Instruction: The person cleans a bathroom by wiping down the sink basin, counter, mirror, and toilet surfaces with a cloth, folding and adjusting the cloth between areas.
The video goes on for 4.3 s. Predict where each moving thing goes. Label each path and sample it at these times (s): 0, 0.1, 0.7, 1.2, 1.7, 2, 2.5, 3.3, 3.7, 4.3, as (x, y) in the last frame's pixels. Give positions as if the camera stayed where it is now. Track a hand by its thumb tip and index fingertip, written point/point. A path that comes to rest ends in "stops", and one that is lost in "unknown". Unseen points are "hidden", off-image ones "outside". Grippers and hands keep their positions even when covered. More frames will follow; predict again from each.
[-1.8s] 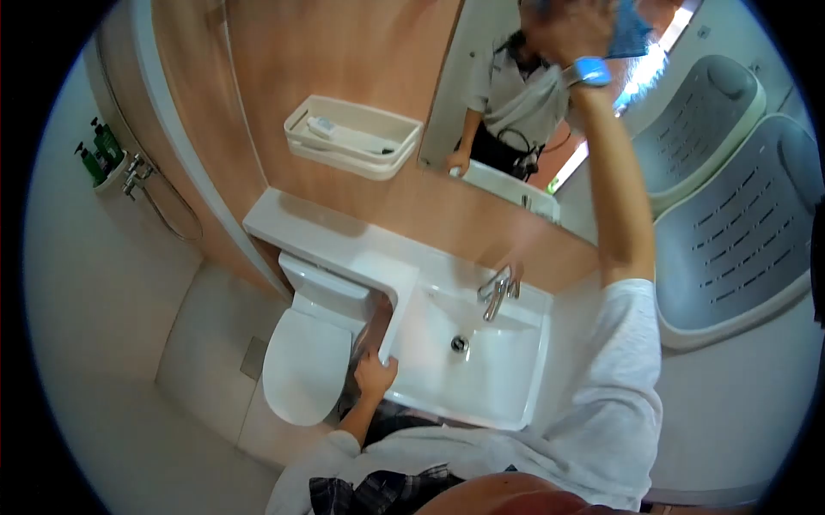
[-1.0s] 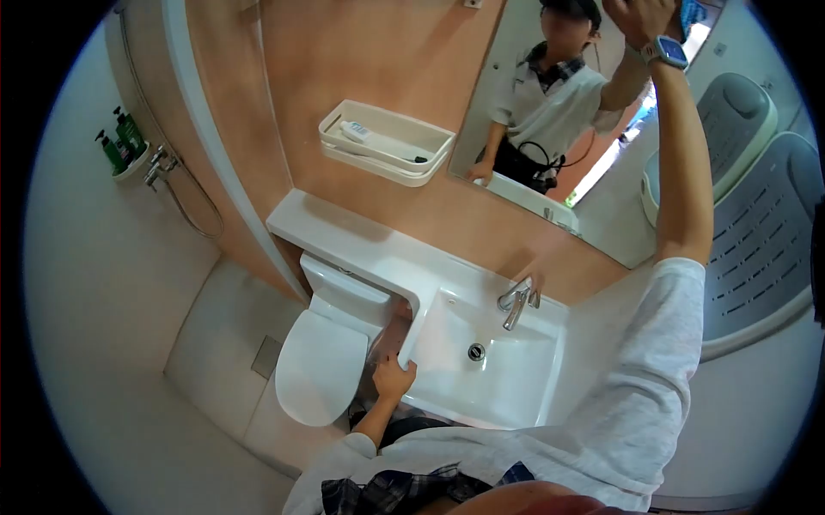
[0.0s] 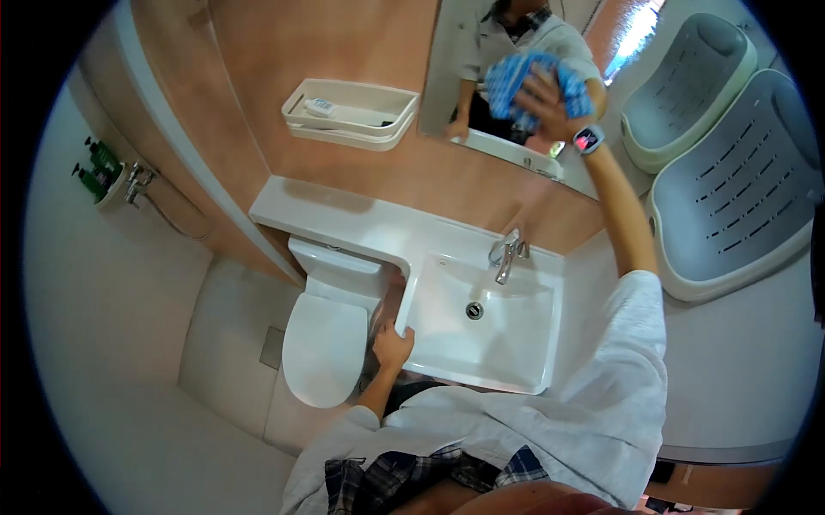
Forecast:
blue and white striped cloth: (534, 88) (582, 32) (581, 77) (634, 79) (740, 41) hidden hidden hidden hidden hidden
right hand: (535, 119)/(513, 90) (570, 67)/(561, 33) (552, 103)/(563, 78) (601, 93)/(624, 70) unknown

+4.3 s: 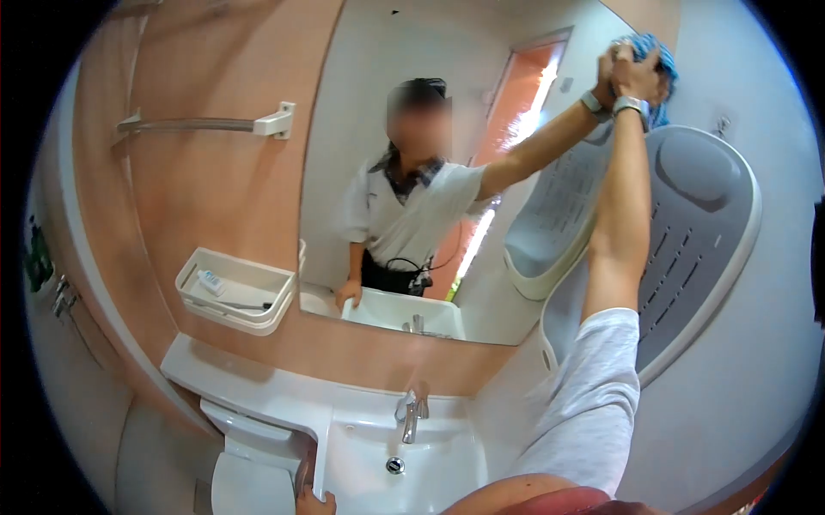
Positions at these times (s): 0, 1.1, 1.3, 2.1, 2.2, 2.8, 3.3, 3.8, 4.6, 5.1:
blue and white striped cloth: (654, 70) (619, 107) (613, 117) (587, 175) (585, 182) (554, 250) (523, 303) (504, 315) (480, 133) (411, 117)
right hand: (622, 41)/(656, 41) (590, 93)/(635, 91) (584, 103)/(626, 98) (563, 164)/(610, 160) (558, 173)/(606, 170) (530, 241)/(576, 240) (500, 299)/(538, 294) (474, 307)/(515, 299) (461, 165)/(463, 125) (358, 134)/(369, 82)

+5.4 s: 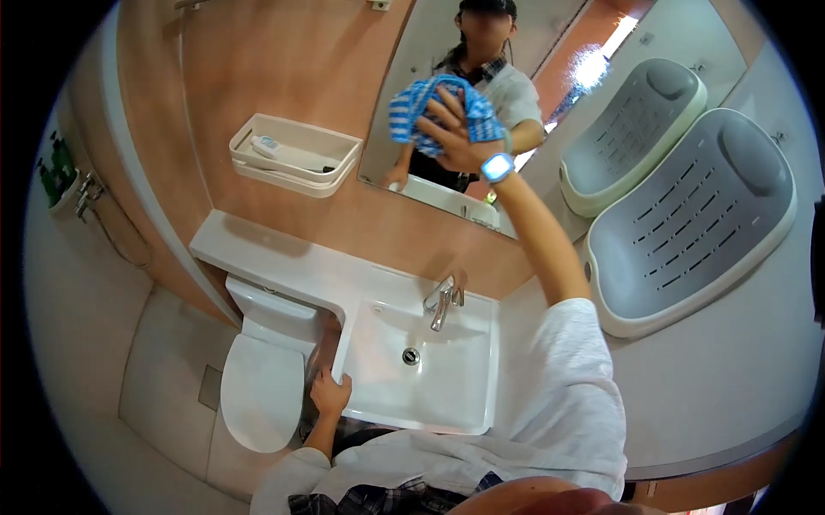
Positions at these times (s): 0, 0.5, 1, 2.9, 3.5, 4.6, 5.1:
blue and white striped cloth: (441, 113) (665, 63) (494, 146) (516, 166) (456, 392) (386, 437) (379, 423)
left hand: (344, 375)/(329, 369) (343, 375)/(328, 369) (343, 375)/(329, 371) (346, 374)/(332, 368) (347, 375)/(332, 368) (367, 435)/(371, 431) (332, 406)/(332, 398)
right hand: (439, 148)/(420, 117) (625, 35)/(666, 30) (486, 171)/(484, 144) (497, 170)/(506, 146) (491, 369)/(469, 366) (383, 439)/(383, 418) (411, 424)/(412, 403)

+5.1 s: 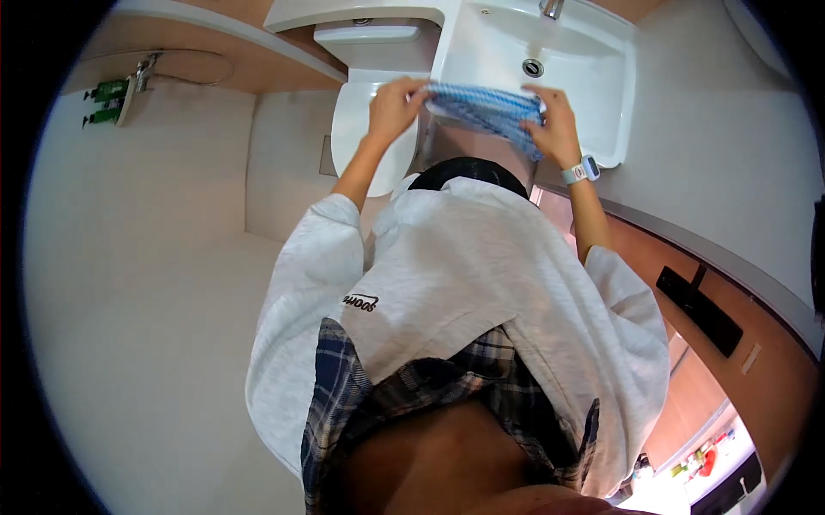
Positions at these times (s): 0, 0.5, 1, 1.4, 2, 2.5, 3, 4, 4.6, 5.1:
blue and white striped cloth: (487, 112) (449, 86) (450, 88) (456, 113) (478, 172) (471, 123) (455, 103) (446, 95) (516, 134) (583, 147)
left hand: (429, 92)/(430, 85) (415, 102)/(413, 85) (437, 100)/(442, 77) (435, 126)/(439, 120) (444, 158)/(449, 151) (470, 90)/(471, 75) (430, 104)/(455, 92) (426, 104)/(455, 94) (519, 141)/(516, 118) (572, 160)/(575, 142)
right hand: (527, 119)/(527, 87) (493, 117)/(490, 99) (482, 134)/(483, 113) (486, 149)/(493, 133) (498, 173)/(505, 163) (494, 109)/(497, 80) (512, 150)/(527, 122) (541, 249)/(544, 242) (567, 310)/(573, 305) (514, 322)/(520, 318)

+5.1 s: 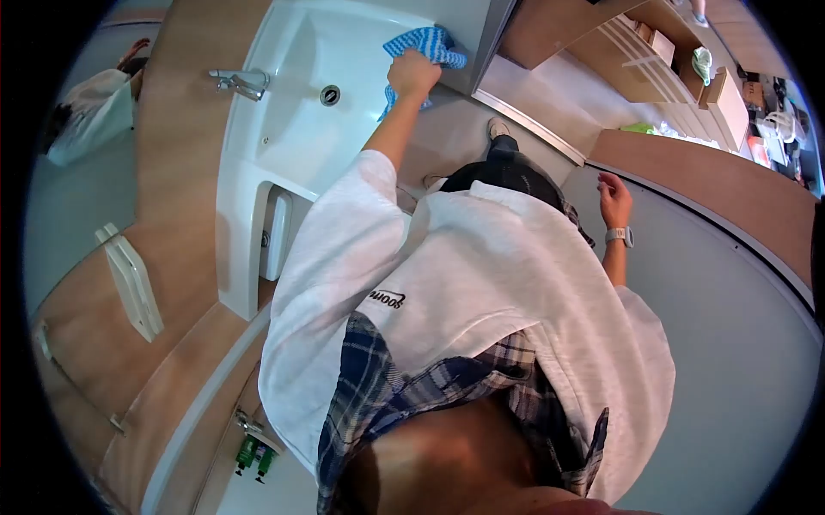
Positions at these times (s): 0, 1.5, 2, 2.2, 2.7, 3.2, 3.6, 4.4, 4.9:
blue and white striped cloth: (420, 54) (381, 145) (386, 123) (385, 125) (384, 126) (386, 127) (380, 126) (383, 116) (365, 131)
left hand: (434, 69)/(414, 62) (395, 203)/(364, 185) (384, 163)/(350, 161) (369, 162)/(340, 153) (387, 175)/(354, 164) (392, 153)/(370, 143) (390, 155)/(371, 136) (397, 143)/(378, 119) (393, 159)/(372, 143)
right hand: (603, 182)/(601, 173) (402, 115)/(385, 102) (412, 94)/(375, 92) (410, 94)/(371, 94) (407, 111)/(382, 99) (408, 110)/(384, 104) (406, 115)/(385, 110) (406, 121)/(386, 111) (398, 136)/(390, 130)

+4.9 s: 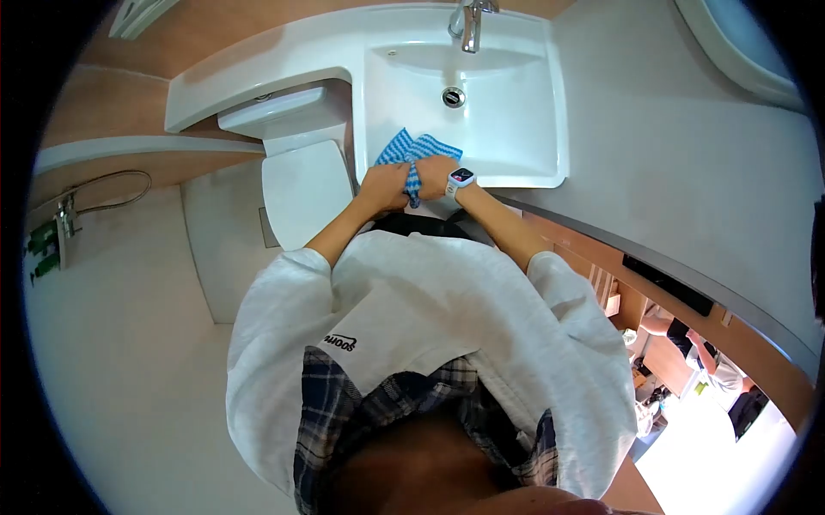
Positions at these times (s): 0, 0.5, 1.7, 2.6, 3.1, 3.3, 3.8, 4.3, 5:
blue and white striped cloth: (415, 157) (479, 158) (394, 166) (365, 135) (342, 73) (327, 51) (269, 56) (198, 90) (199, 86)
left hand: (404, 196)/(407, 169) (480, 192)/(474, 170) (403, 196)/(417, 160) (348, 138)/(359, 128) (347, 75)/(355, 63) (329, 58)/(331, 37) (276, 83)/(253, 44) (212, 118)/(184, 89) (223, 114)/(193, 87)
right hand: (426, 190)/(427, 178) (486, 187)/(491, 172) (412, 198)/(417, 174) (334, 153)/(368, 127) (329, 100)/(348, 64) (315, 83)/(326, 39) (284, 65)/(254, 44) (207, 114)/(186, 88) (211, 110)/(189, 84)

